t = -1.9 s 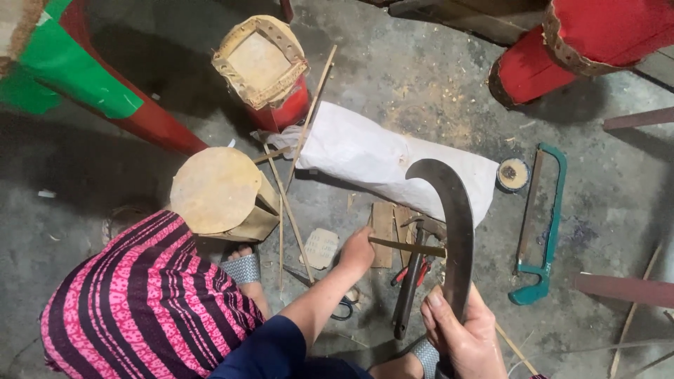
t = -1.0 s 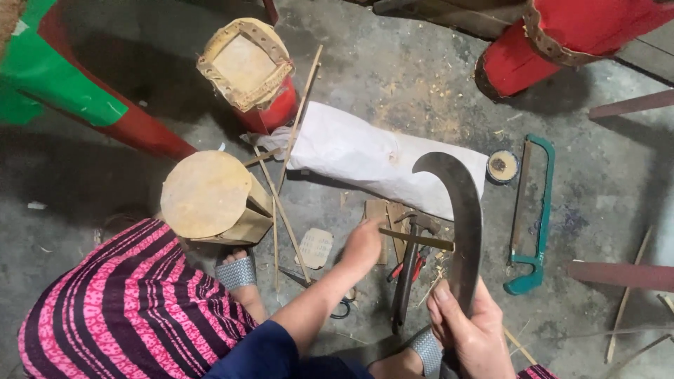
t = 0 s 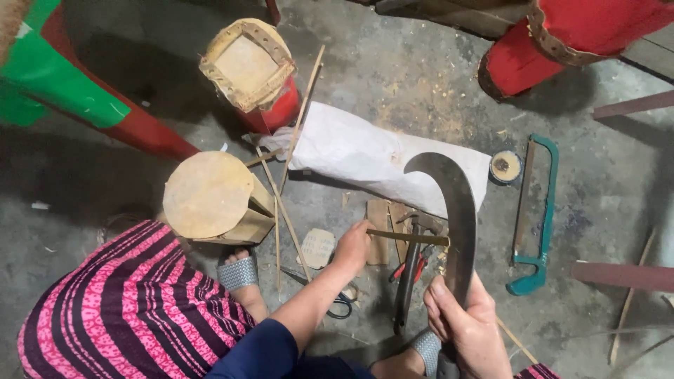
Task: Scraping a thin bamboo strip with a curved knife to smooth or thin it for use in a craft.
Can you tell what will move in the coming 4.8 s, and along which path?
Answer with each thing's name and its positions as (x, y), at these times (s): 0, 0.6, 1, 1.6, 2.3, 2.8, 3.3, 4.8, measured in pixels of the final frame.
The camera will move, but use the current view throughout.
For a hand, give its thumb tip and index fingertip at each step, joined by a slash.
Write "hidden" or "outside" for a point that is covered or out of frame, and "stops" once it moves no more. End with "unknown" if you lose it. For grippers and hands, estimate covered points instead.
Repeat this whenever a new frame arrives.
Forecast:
curved hooked knife: (461, 251) (466, 259) (476, 261) (464, 263) (460, 261) (464, 263) (454, 261) (431, 235)
thin bamboo strip: (400, 236) (394, 236) (394, 241) (388, 243) (383, 244) (386, 243) (383, 243) (368, 229)
left hand: (365, 235)/(375, 231) (385, 240)/(406, 221) (432, 244)/(433, 256) (423, 246)/(431, 249) (427, 244)/(423, 265) (431, 246)/(423, 265) (426, 242)/(420, 262) (404, 222)/(399, 242)
right hand: (433, 286)/(442, 300) (438, 285)/(443, 288) (449, 305)/(453, 281) (437, 303)/(444, 305) (432, 305)/(437, 298) (433, 305)/(443, 301) (426, 292)/(432, 294) (408, 264)/(414, 274)

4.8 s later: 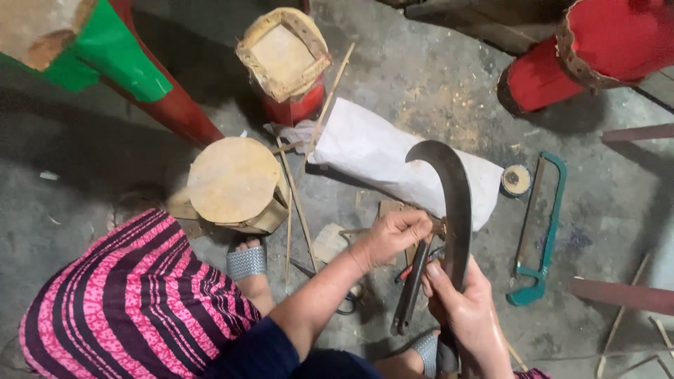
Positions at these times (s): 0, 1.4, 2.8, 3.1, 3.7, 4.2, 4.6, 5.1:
curved hooked knife: (457, 242) (500, 255) (491, 257) (488, 259) (465, 259) (452, 260) (445, 260) (447, 261)
thin bamboo strip: (394, 231) (408, 269) (398, 265) (402, 255) (394, 252) (419, 247) stops
left hand: (432, 227)/(424, 246) (459, 257)/(474, 248) (458, 257)/(459, 268) (456, 254)/(440, 270) (453, 248)/(435, 267) (452, 249)/(422, 252) (451, 256)/(419, 257) (445, 251)/(422, 261)
right hand: (432, 268)/(437, 278) (459, 288)/(472, 330) (461, 283)/(452, 238) (458, 284)/(451, 233) (444, 271)/(443, 266) (437, 267)/(434, 239) (426, 271)/(424, 275) (427, 268)/(434, 282)

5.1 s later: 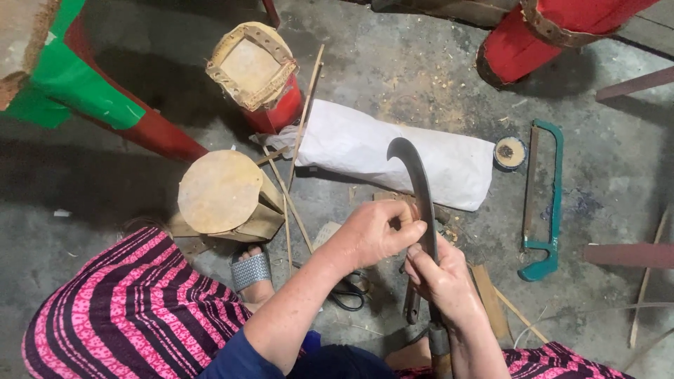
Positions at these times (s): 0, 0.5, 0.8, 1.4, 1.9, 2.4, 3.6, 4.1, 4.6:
curved hooked knife: (429, 237) (442, 235) (432, 236) (407, 234) (400, 237) (387, 235) (426, 223) (420, 182) (408, 186)
thin bamboo strip: (396, 227) (404, 222) (405, 223) (391, 215) (386, 210) (382, 208) (423, 134) (437, 61) (419, 77)
left hand: (420, 226)/(400, 240) (400, 218)/(384, 238) (397, 218)/(394, 242) (376, 203)/(370, 224) (346, 188)/(350, 211) (331, 187)/(333, 210) (446, 115)/(449, 117) (451, 50)/(450, 54) (436, 79)/(431, 77)
right hand: (410, 247)/(419, 260) (426, 243)/(425, 207) (419, 243)/(419, 214) (400, 244)/(405, 212) (390, 244)/(389, 217) (381, 245)/(379, 221) (420, 245)/(427, 212) (412, 197)/(416, 167) (408, 198)/(410, 176)

